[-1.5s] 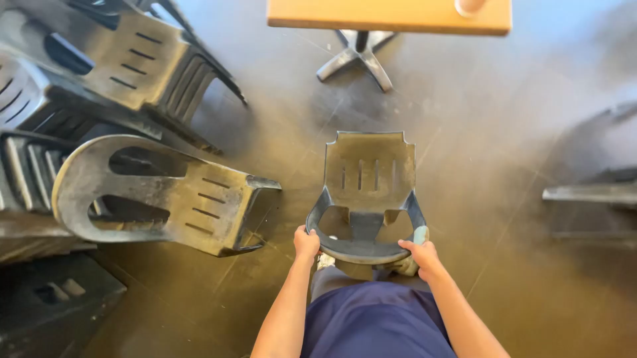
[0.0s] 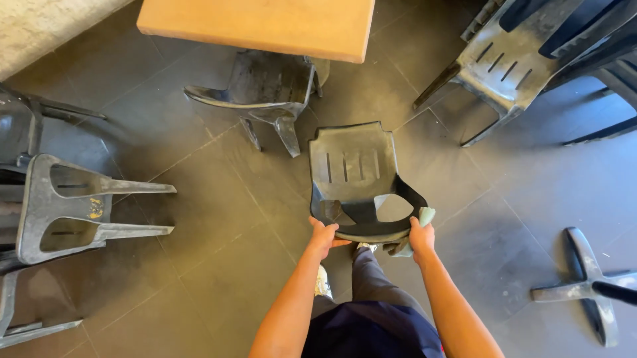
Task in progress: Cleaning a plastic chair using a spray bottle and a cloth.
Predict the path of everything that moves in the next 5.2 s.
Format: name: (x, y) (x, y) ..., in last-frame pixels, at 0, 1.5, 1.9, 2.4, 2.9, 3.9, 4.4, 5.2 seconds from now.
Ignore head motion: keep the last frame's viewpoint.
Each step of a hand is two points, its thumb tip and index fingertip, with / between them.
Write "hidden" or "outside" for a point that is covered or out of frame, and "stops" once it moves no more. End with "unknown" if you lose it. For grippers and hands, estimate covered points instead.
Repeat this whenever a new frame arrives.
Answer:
dark plastic chair: (356, 184) (350, 44) (345, 18) (338, 3) outside (263, 73) stops
grey-green cloth: (422, 221) (407, 43) (402, 18) outside outside outside (475, 16) (539, 241)
left hand: (337, 226)/(311, 220) (348, 79)/(331, 91) (347, 40)/(345, 48) (358, 13)/(353, 27) (357, 14)/(349, 30) outside (473, 31)/(469, 34) (556, 234)/(553, 243)
right hand: (410, 215)/(417, 220) (400, 44)/(410, 49) (394, 19)/(406, 26) outside outside outside (482, 6)/(471, 13) (528, 244)/(526, 251)

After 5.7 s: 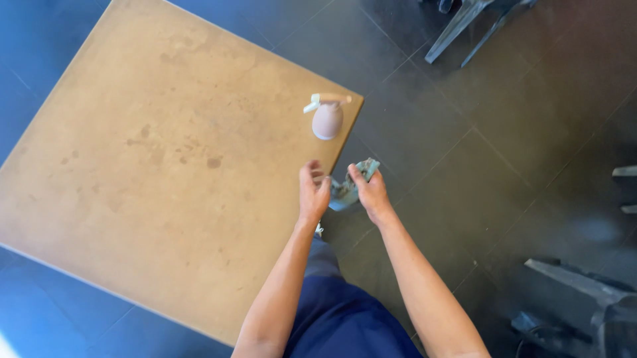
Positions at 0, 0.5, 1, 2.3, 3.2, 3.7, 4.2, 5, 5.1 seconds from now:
grey-green cloth: (352, 183) (350, 128) (321, 183) (348, 174) hidden hidden hidden hidden hidden
pink spray bottle: (326, 117) (336, 115) (304, 191) (332, 179) (494, 339) outside outside outside outside
left hand: (328, 181)/(317, 161) (352, 152)/(339, 124) (281, 235)/(289, 248) (331, 172)/(328, 173) outside outside outside outside outside
right hand: (349, 167)/(354, 167) (332, 127)/(348, 93) (307, 190)/(299, 173) (344, 182)/(346, 175) (528, 357)/outside outside outside outside outside

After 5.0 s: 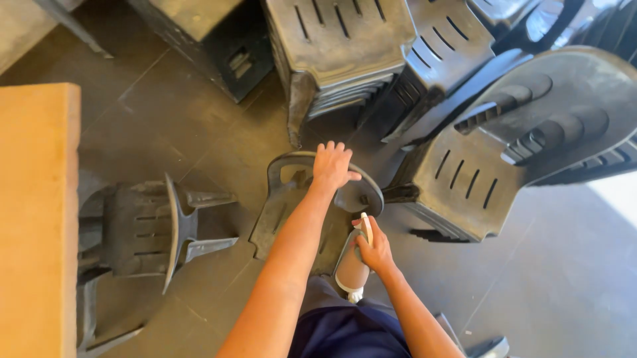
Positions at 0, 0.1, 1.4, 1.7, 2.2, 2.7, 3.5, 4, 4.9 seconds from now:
dark plastic chair: (299, 211) (294, 217) outside outside outside stops
pink spray bottle: (354, 261) (353, 260) outside outside outside outside outside outside (117, 354)
left hand: (359, 180)/(345, 158) (357, 193)/(339, 175) outside outside outside outside outside outside outside/(153, 356)
right hand: (355, 240)/(352, 224) (353, 241)/(354, 225) outside outside outside outside outside outside outside

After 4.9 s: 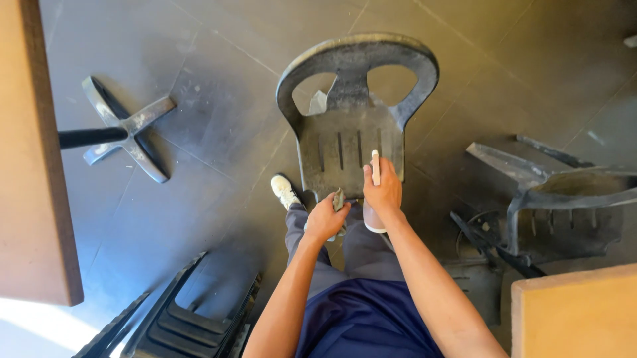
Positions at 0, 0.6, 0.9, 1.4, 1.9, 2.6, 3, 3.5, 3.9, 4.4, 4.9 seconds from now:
grey-green cloth: (337, 202) (302, 212) (279, 210) (304, 214) (316, 212) (307, 205) (326, 204) (322, 218) (294, 245) (351, 233) (363, 221)
pink spray bottle: (375, 204) (345, 244) (339, 242) (338, 236) (341, 200) (347, 202) (361, 243) (351, 261) (326, 272) (366, 273) (385, 271)
left hand: (349, 206)/(342, 205) (310, 214)/(309, 217) (292, 215)/(291, 216) (316, 214)/(316, 219) (329, 215)/(330, 216) (320, 205)/(322, 198) (342, 207)/(341, 199) (339, 215)/(332, 211) (313, 242)/(310, 236) (377, 241)/(358, 217) (380, 221)/(365, 225)
right hand: (366, 168)/(373, 166) (345, 208)/(350, 211) (341, 206)/(345, 211) (337, 200)/(342, 202) (330, 188)/(335, 178) (335, 171)/(343, 161) (359, 189)/(367, 194) (335, 208)/(346, 212) (304, 229)/(312, 220) (361, 228)/(366, 215) (376, 220)/(378, 222)

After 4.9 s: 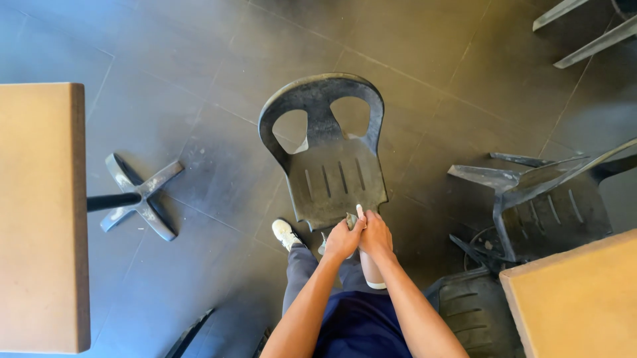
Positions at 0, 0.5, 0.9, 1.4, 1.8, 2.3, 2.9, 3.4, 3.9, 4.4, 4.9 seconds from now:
grey-green cloth: (349, 222) (300, 222) (145, 241) outside outside outside outside outside outside (31, 308) (12, 299)
pink spray bottle: (372, 261) (315, 232) (129, 235) outside outside outside outside outside stops
left hand: (362, 218)/(352, 227) (311, 218)/(300, 218) (149, 236)/(156, 240) outside outside outside outside outside outside outside outside
right hand: (359, 220)/(363, 223) (306, 221)/(306, 206) (147, 249)/(131, 231) (33, 298)/(35, 290) outside outside (8, 264)/outside outside outside (32, 286)/(44, 282) (35, 289)/(39, 284)

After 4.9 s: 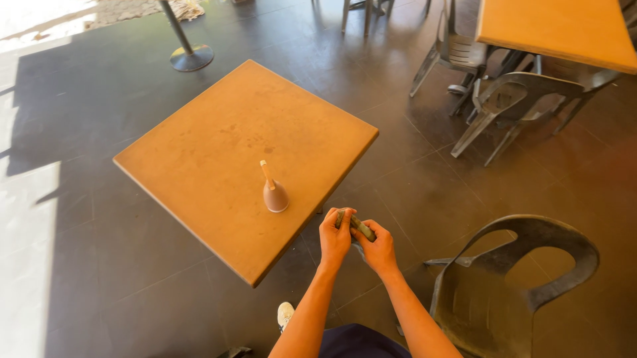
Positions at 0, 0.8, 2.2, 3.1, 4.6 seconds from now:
grey-green cloth: (357, 230) (282, 232) (353, 255) (475, 299) (522, 330)
left hand: (350, 210)/(357, 216) (259, 212)/(271, 219) (343, 218)/(348, 232) (486, 262)/(483, 277) (498, 314)/(505, 296)
right hand: (353, 232)/(356, 231) (281, 239)/(285, 241) (345, 255)/(349, 256) (461, 291)/(466, 298) (517, 316)/(541, 320)

